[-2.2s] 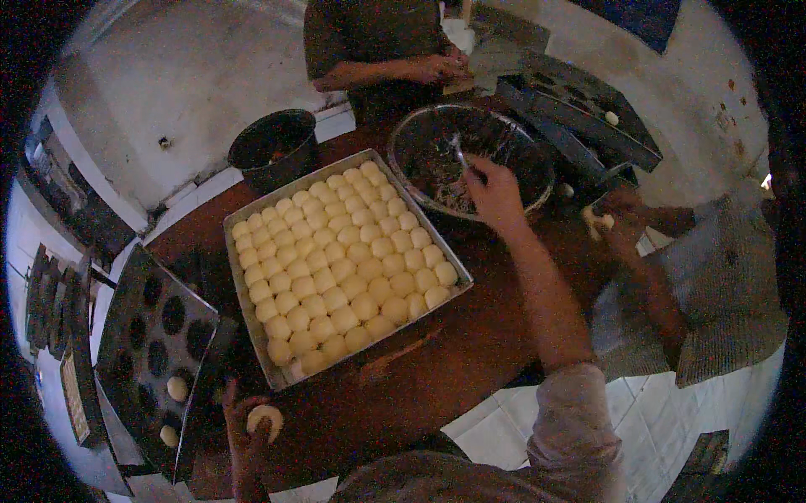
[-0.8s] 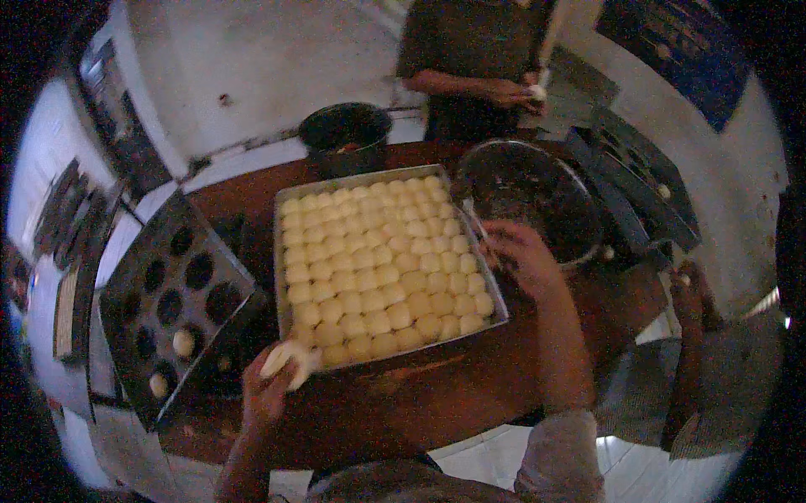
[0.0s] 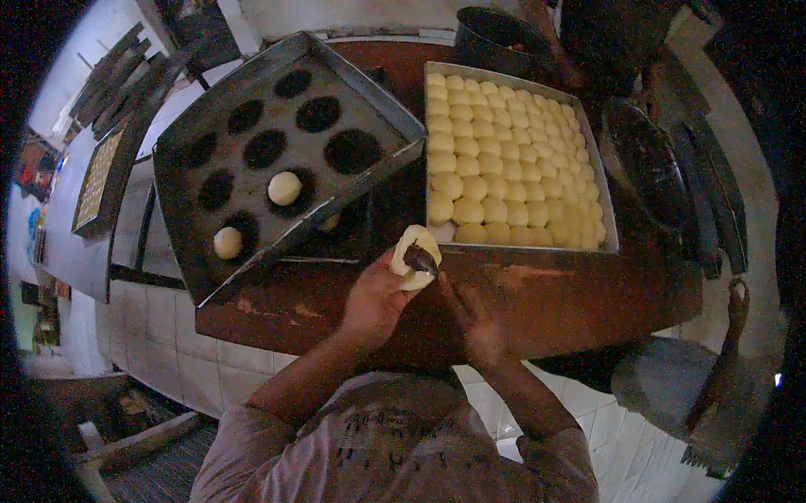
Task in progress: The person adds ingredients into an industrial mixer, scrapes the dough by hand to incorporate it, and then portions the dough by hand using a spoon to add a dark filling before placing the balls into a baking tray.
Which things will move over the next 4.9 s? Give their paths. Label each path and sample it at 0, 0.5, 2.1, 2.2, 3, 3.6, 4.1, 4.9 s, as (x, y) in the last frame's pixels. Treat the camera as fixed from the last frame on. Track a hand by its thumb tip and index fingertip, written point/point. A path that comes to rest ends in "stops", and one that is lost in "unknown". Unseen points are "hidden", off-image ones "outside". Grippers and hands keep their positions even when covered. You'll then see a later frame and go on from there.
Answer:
metal spoon: (437, 273) (471, 313) stops
dough ball: (416, 258) (447, 289) (439, 304) (433, 304) (384, 266) (361, 157) (336, 143) (392, 161)
left hand: (412, 279)/(413, 252) (438, 314)/(440, 265) (436, 266)/(453, 290) (435, 267)/(453, 290) (437, 280)/(411, 240) (347, 196)/(303, 144) (324, 154)/(342, 127) (370, 155)/(392, 129)
right hand: (460, 315)/(444, 283) (461, 312)/(473, 267) (454, 291)/(449, 274) (449, 289)/(444, 274) (412, 271)/(407, 260) (352, 169)/(361, 107) (446, 146)/(441, 121) (444, 221)/(463, 174)

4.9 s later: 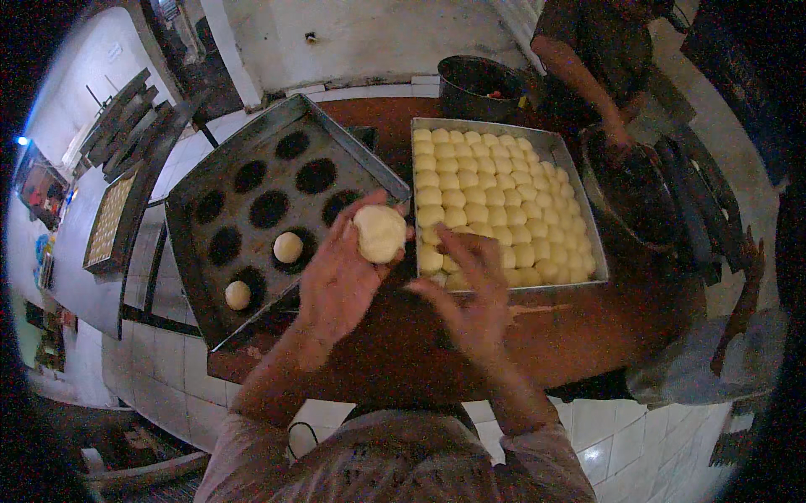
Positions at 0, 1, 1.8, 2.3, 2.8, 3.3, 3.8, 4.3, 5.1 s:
metal spoon: (468, 355) (468, 355) (468, 355) (468, 355) (468, 355) (468, 355) hidden hidden (612, 179)
dough ball: (379, 234) (370, 285) (357, 224) (353, 205) (351, 204) (348, 203) (351, 202) (358, 201) (374, 200)
dough ball: (429, 259) (429, 259) (429, 259) (429, 259) (429, 259) (429, 259) (429, 259) (429, 259) (381, 254)
left hand: (359, 232)/(378, 203) (374, 296)/(378, 250) (366, 224)/(358, 190) (361, 213)/(357, 191) (365, 225)/(366, 193) (293, 248)/(295, 223) (342, 208)/(345, 187) (393, 207)/(395, 188) (392, 253)/(379, 217)
right hand: (429, 281)/(444, 239) (388, 284)/(391, 276) (552, 333)/(554, 317) (547, 339)/(546, 331) (546, 348)/(546, 339) (487, 364)/(492, 342) (479, 372)/(483, 355) (526, 354)/(533, 343) (605, 197)/(607, 189)

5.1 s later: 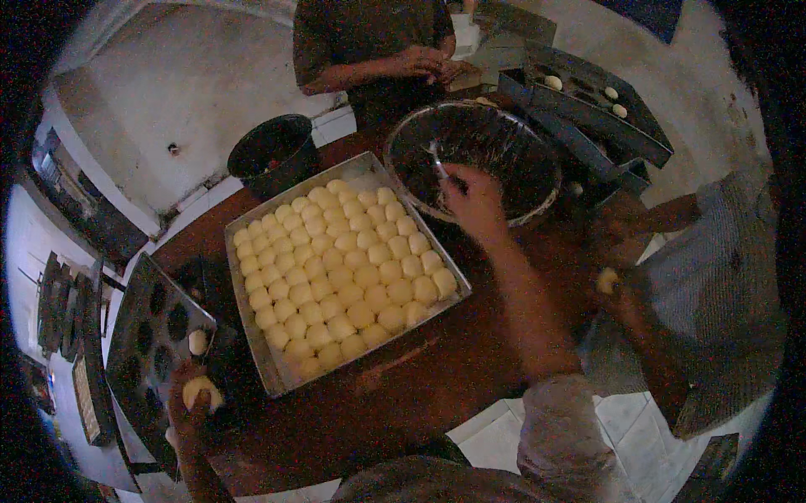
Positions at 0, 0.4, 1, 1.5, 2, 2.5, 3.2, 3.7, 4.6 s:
metal spoon: (440, 166) (449, 180) (425, 177) (299, 398) (318, 392) (382, 391) stops
dough ball: (201, 394) (240, 418) (248, 405) (277, 411) (274, 405) (308, 420) (278, 432) (275, 430) (265, 439)
left hand: (206, 391)/(193, 361) (247, 408)/(239, 391) (260, 405)/(247, 377) (276, 403)/(281, 390) (283, 417)/(279, 395) (318, 438)/(298, 400) (287, 427)/(291, 408) (272, 420)/(296, 414) (262, 416)/(296, 412)
right hand: (442, 191)/(443, 178) (459, 200)/(465, 195) (438, 197)/(431, 189) (290, 403)/(283, 390) (346, 419)/(324, 403) (338, 429)/(320, 395) (297, 418)/(290, 404) (296, 415)/(284, 402) (278, 423)/(270, 412)

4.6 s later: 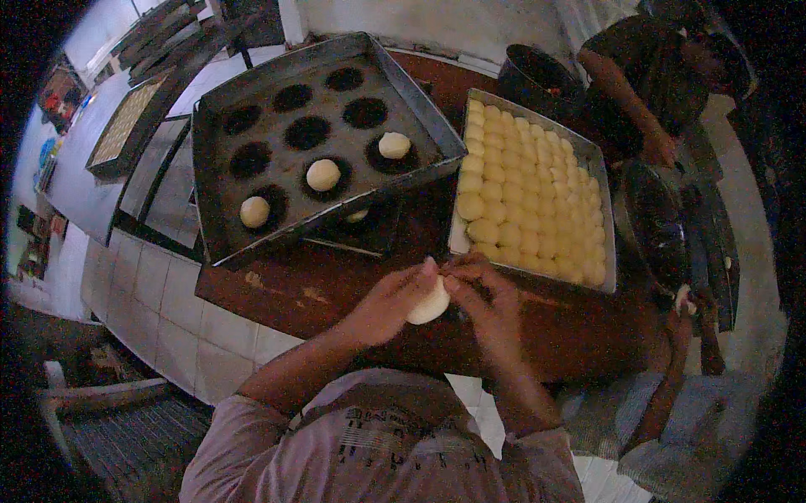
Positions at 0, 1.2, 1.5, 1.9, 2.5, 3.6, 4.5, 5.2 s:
metal spoon: (482, 322) (482, 322) (482, 322) (482, 322) (482, 322) (565, 235) hidden (648, 200)
dough ball: (427, 299) (229, 217) (231, 100) (250, 152) (267, 159) (287, 155) stops
dough ball: (482, 231) hidden hidden hidden hidden (501, 239) (413, 212) (547, 235)
left hand: (430, 273)/(446, 291) (295, 229)/(278, 191) (211, 170)/(210, 154) (259, 163)/(262, 156) (273, 189)/(275, 144) (477, 238)/(493, 236) (421, 221)/(403, 197) (522, 237)/(519, 211)
right hand: (444, 291)/(443, 275) (263, 237)/(230, 200) (251, 133)/(258, 93) (350, 117)/(356, 86) (496, 338)/(505, 319) (559, 252)/(563, 243) (600, 203)/(601, 200) (643, 220)/(637, 204)

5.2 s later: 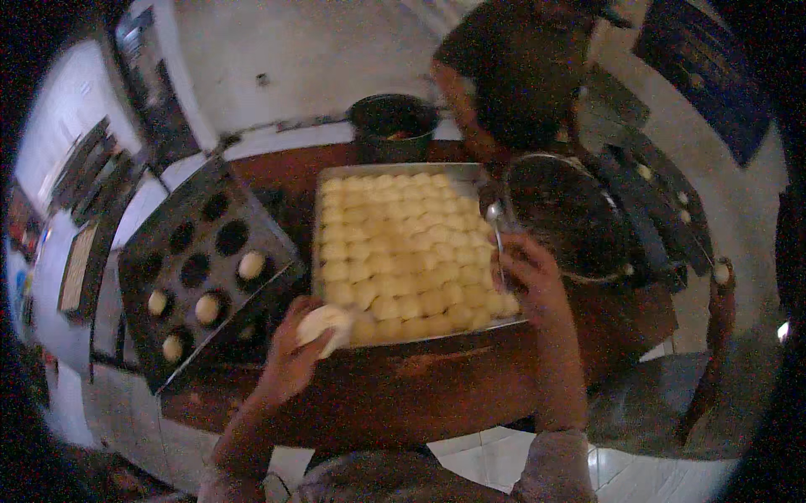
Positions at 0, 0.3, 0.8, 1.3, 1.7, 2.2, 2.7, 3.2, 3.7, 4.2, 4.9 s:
metal spoon: (497, 236) (338, 341) (344, 356) hidden hidden hidden hidden hidden (411, 381) stops
dough ball: (325, 329) (331, 343) (308, 351) (341, 363) (359, 379) (354, 385) (345, 396) (326, 400) (257, 403) (204, 344) (188, 245)
left hand: (333, 324)/(330, 300) (352, 348)/(350, 329) (325, 363)/(328, 344) (347, 387)/(352, 339) (365, 387)/(365, 350) (367, 381)/(372, 369) (350, 367)/(366, 374) (333, 368)/(358, 371) (211, 318)/(288, 308) (265, 341)/(243, 314) (184, 260)/(185, 245)
right hand: (504, 258)/(497, 240) (354, 347)/(352, 331) (376, 389)/(367, 362) (409, 396)/(415, 360) (381, 383)/(378, 359) (371, 382)/(372, 373) (363, 381)/(362, 371) (343, 372)/(340, 359) (287, 414)/(286, 408) (276, 343)/(273, 327) (214, 236)/(204, 207)

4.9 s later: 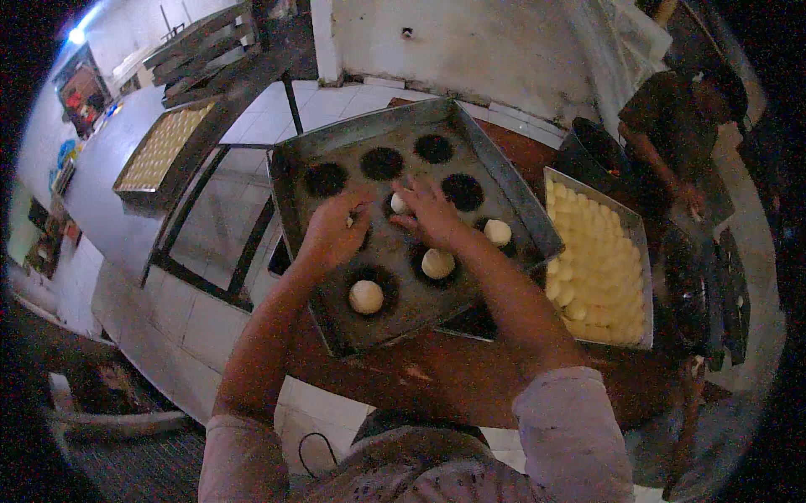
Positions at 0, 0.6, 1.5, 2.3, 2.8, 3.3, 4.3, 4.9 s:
metal spoon: (553, 388) (553, 388) (548, 377) (642, 293) (635, 275) (664, 284) (532, 351) (578, 378)
dough ball: (401, 201) (421, 208) (428, 206) stops
dough ball: (553, 287) (553, 287) (553, 287) (567, 262) (535, 314) (564, 319) (508, 344) (558, 370)
left hand: (366, 214)/(368, 196) (411, 222)/(409, 200) (414, 221)/(410, 179) (574, 270)/(578, 245) (551, 313)/(532, 292) (580, 319)/(567, 304) (519, 358)/(513, 340) (553, 395)/(563, 351)
right hand: (405, 198)/(404, 162) (578, 363)/(591, 342) (547, 384)/(555, 366) (638, 307)/(638, 300) (633, 290)/(635, 287) (664, 284)/(659, 279) (536, 386)/(538, 362) (567, 384)/(584, 352)

